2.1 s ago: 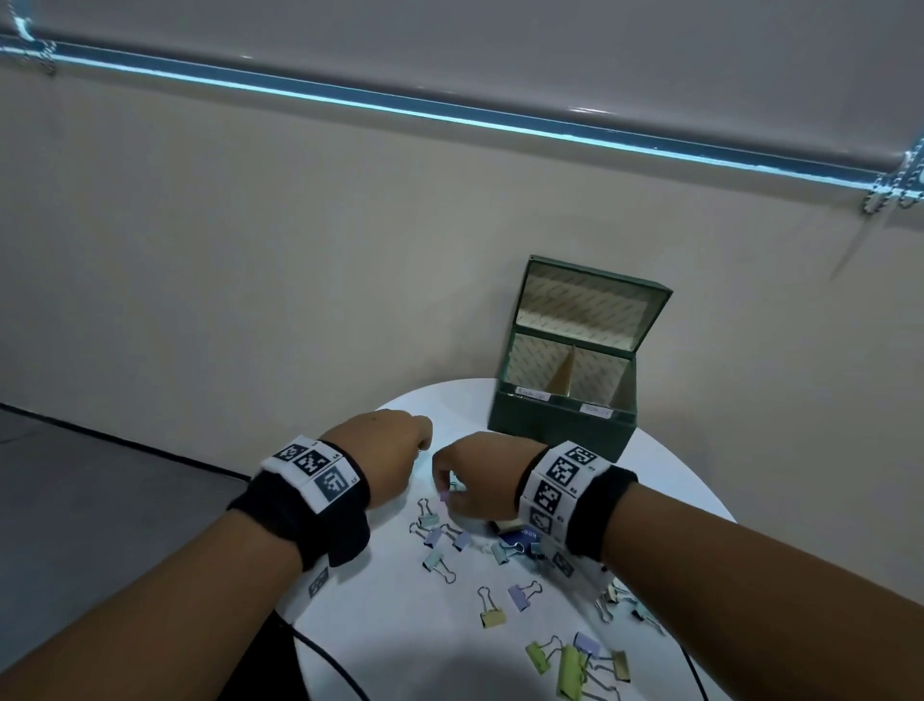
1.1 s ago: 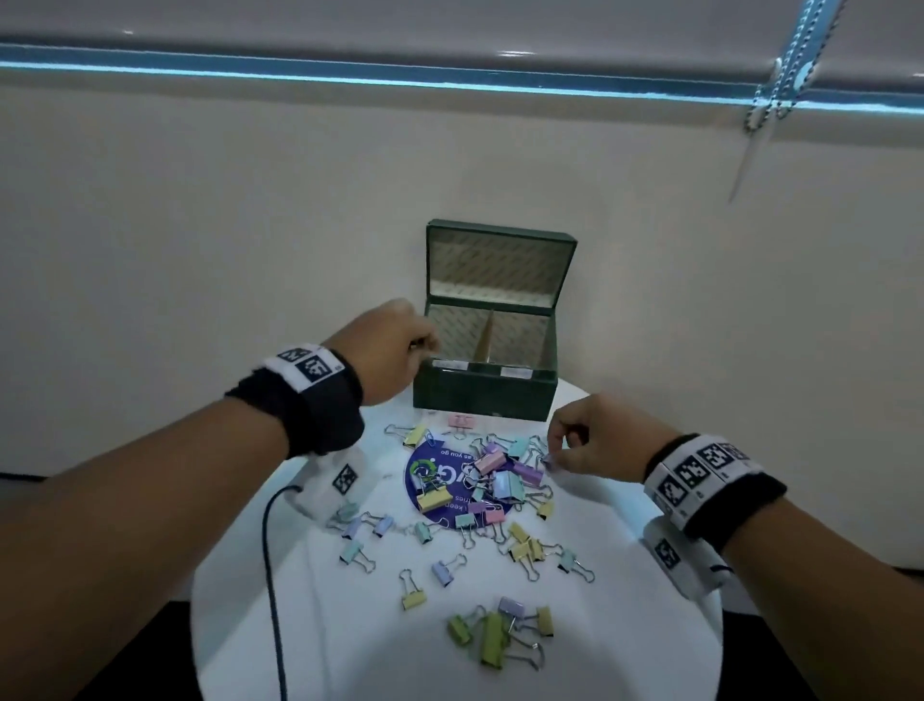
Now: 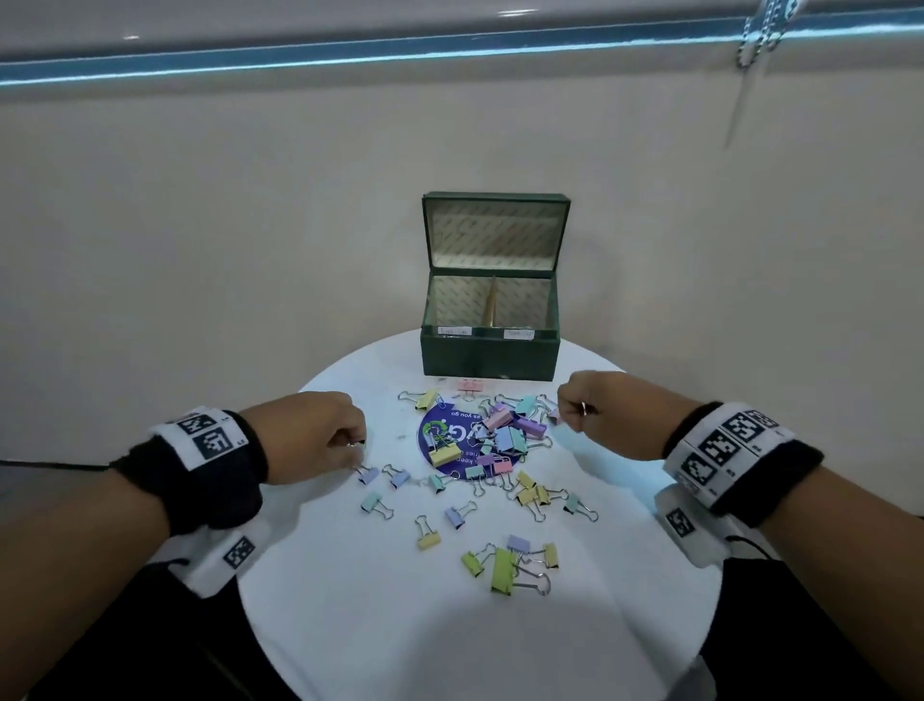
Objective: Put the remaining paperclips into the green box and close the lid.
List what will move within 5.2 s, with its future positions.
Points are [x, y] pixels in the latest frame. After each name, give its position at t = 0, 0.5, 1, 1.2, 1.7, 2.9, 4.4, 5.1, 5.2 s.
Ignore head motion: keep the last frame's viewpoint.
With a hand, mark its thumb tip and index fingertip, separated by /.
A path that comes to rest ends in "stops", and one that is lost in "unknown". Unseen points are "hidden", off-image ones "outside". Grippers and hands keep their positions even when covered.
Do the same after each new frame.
mint binder clip: [372, 503] [372, 503] [372, 503] [372, 503] [372, 503] [358, 458] hidden hidden hidden
lavender binder clip: [367, 474] [365, 472] [384, 405] [399, 346] hidden hidden hidden hidden hidden
mint binder clip: [355, 444] [350, 466] hidden hidden hidden hidden hidden hidden hidden
left hand: [360, 452]/[354, 455] [372, 484]/[386, 468] [393, 417]/[390, 405] [416, 363]/[414, 354] [471, 310]/[475, 280] [362, 438]/[386, 444] [470, 324]/[469, 290] [442, 479]/[436, 471] [454, 487]/[462, 469]
right hand: [591, 415]/[583, 430] [575, 474]/[582, 462] [456, 286]/[455, 253] [494, 301]/[485, 295] [547, 451]/[558, 444] [508, 480]/[525, 469] [521, 513]/[517, 486] [513, 479]/[500, 467] [515, 482]/[508, 471]

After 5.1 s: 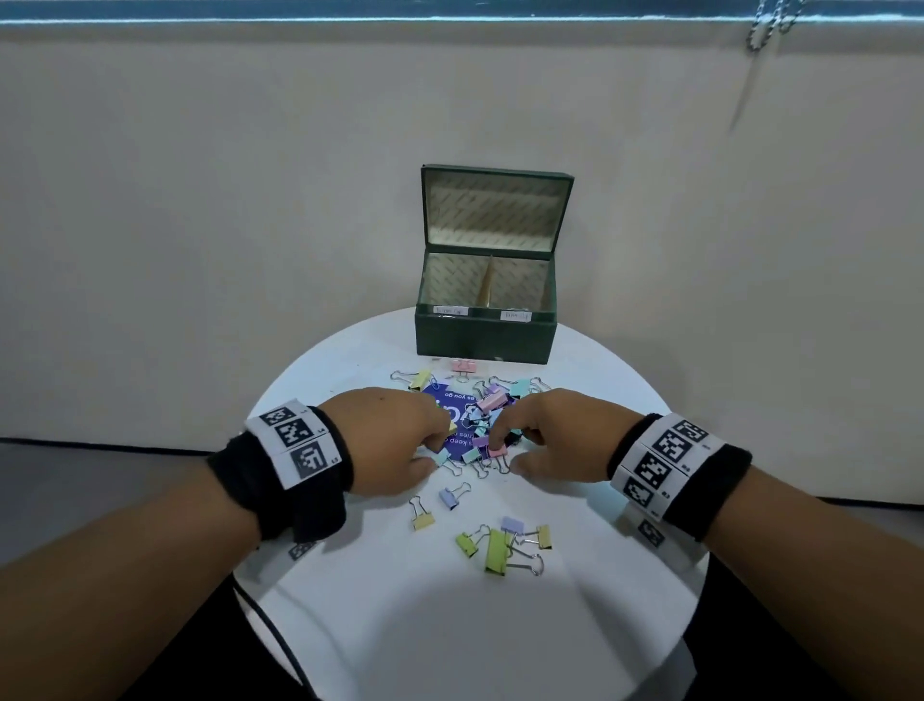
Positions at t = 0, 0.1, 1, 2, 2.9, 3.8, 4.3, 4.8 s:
large yellow binder clip: [440, 432] [440, 432] [440, 432] [440, 432] [440, 432] [442, 371] hidden hidden
left hand: [437, 458]/[430, 451] [449, 467]/[457, 449] [457, 489]/[453, 475] [454, 261]/[463, 211] [411, 394]/[427, 390] [451, 392]/[450, 361] [474, 262]/[454, 223] [442, 372]/[453, 355]
right hand: [508, 459]/[495, 448] [509, 462]/[503, 451] [529, 413]/[517, 428] [497, 262]/[479, 275] [556, 400]/[543, 385] [534, 381]/[546, 367] [483, 239]/[483, 246] [498, 343]/[494, 345]

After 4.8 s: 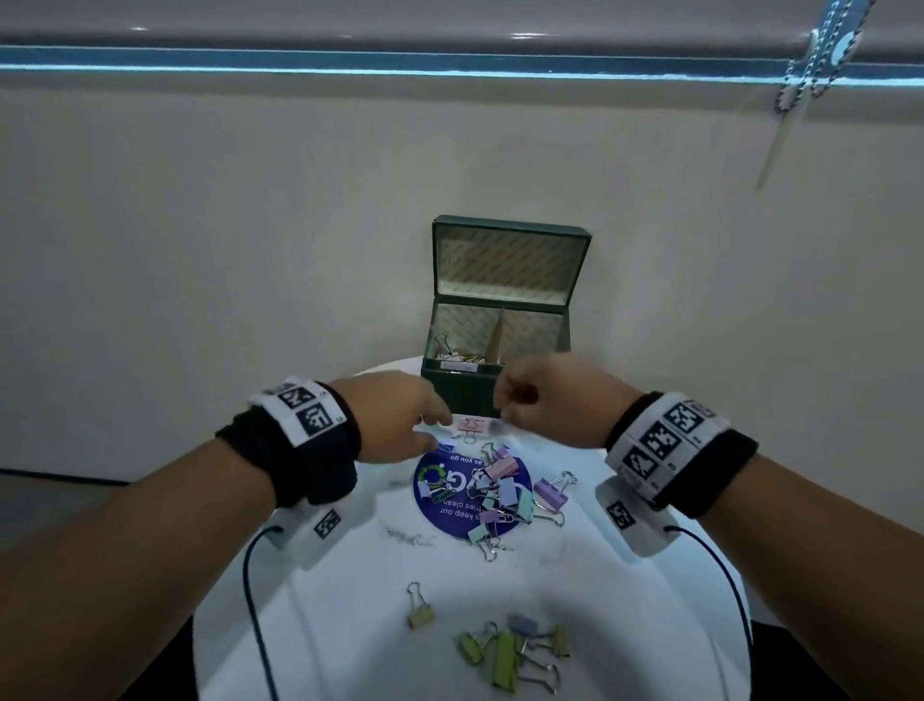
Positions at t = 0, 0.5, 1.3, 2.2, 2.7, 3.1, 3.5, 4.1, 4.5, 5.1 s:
small yellow binder clip: [420, 614] [420, 614] [420, 614] [420, 614] [415, 577] [423, 350] hidden hidden hidden hidden
large green binder clip: [505, 659] [505, 659] [505, 659] [505, 659] [505, 659] [496, 580] [515, 538] stops
lavender binder clip: [521, 624] [521, 624] [521, 624] [521, 624] [521, 624] [521, 546] [497, 348] hidden hidden hidden
left hand: [441, 438]/[455, 418] [417, 457]/[414, 454] [442, 402]/[446, 385] [411, 531]/[413, 547] [428, 591]/[418, 581] [430, 358]/[425, 360] [449, 331]/[464, 309] [417, 459]/[440, 451] [430, 455]/[473, 402] [450, 471]/[453, 450]
right hand: [503, 409]/[498, 411] [444, 485]/[456, 487] [472, 392]/[482, 384] [534, 645]/[522, 610] [565, 591]/[523, 599] [522, 556]/[520, 544] [498, 352]/[492, 347] [480, 330]/[461, 319] [471, 507]/[456, 492] [523, 457]/[503, 449]

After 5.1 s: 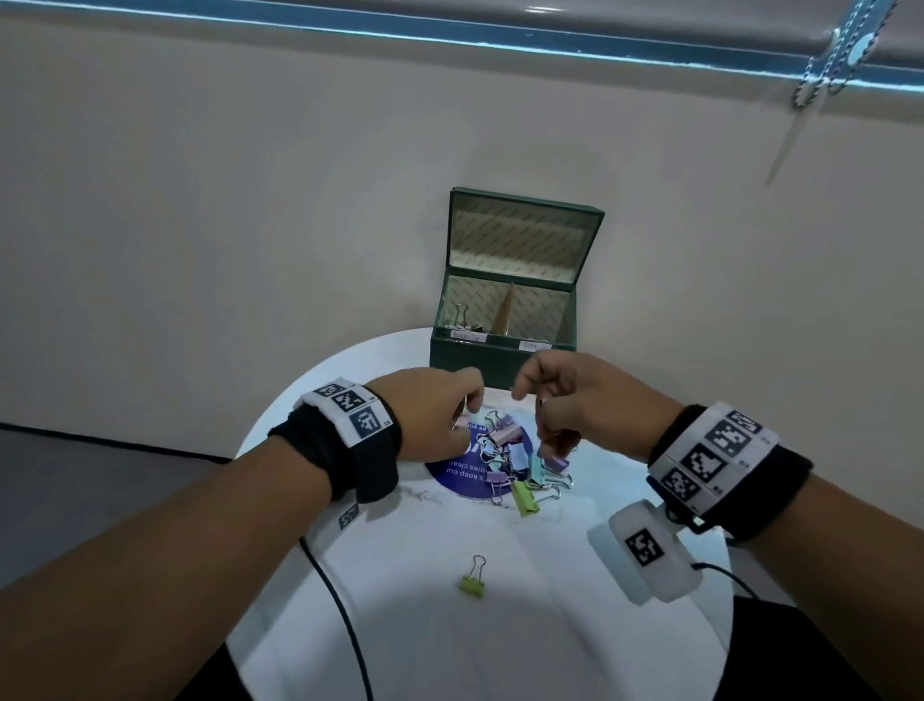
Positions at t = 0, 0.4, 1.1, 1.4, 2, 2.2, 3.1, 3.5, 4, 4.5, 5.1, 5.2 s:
small green binder clip: [472, 584] [475, 585] [529, 359] hidden hidden hidden hidden hidden hidden hidden hidden hidden
left hand: [470, 432]/[474, 412] [483, 456]/[486, 447] [493, 396]/[488, 398] [454, 282]/[451, 289] [495, 376]/[507, 364] [513, 449]/[516, 416] [502, 459]/[511, 451] [476, 434]/[486, 436] [498, 475]/[495, 458] [475, 360]/[473, 360] [533, 396]/[532, 383] [528, 445]/[523, 410]
right hand: [545, 420]/[527, 411] [477, 601]/[452, 563] [522, 370]/[532, 364] [505, 265]/[519, 271] [587, 411]/[575, 409] [575, 452]/[554, 430] [501, 502]/[509, 476] [532, 450]/[520, 441] [494, 258]/[485, 245] [574, 427]/[564, 423] [555, 440]/[556, 430] [544, 460]/[556, 444]

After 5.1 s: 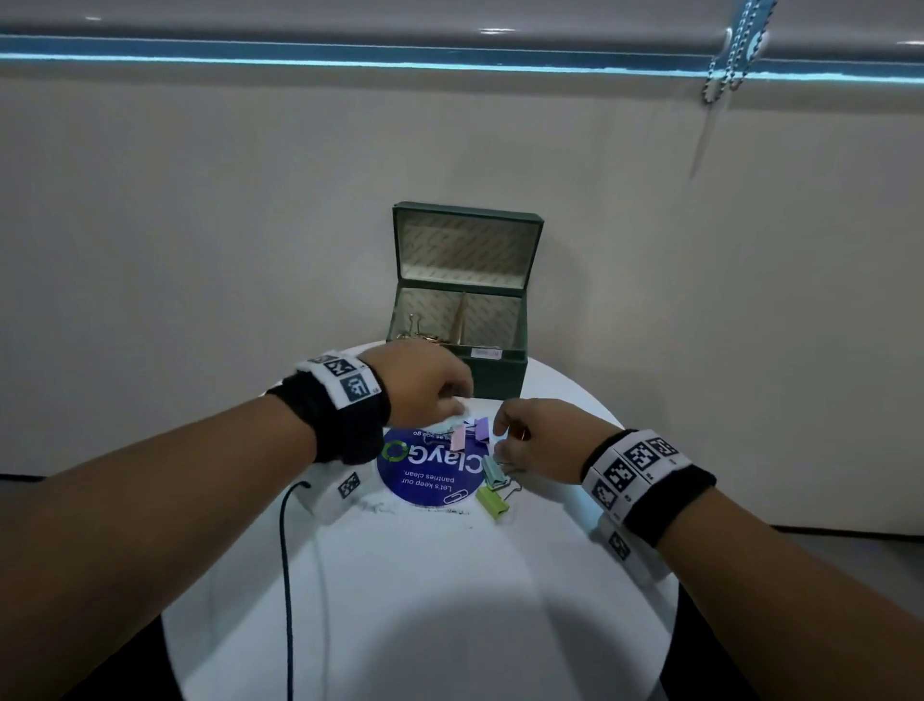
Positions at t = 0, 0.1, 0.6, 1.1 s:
left hand: [467, 405]/[469, 392] [466, 452]/[465, 418] [459, 410]/[450, 403] [472, 449]/[477, 422]
right hand: [493, 445]/[496, 435] [482, 466]/[495, 449] [515, 434]/[517, 424] [491, 519]/[479, 484]

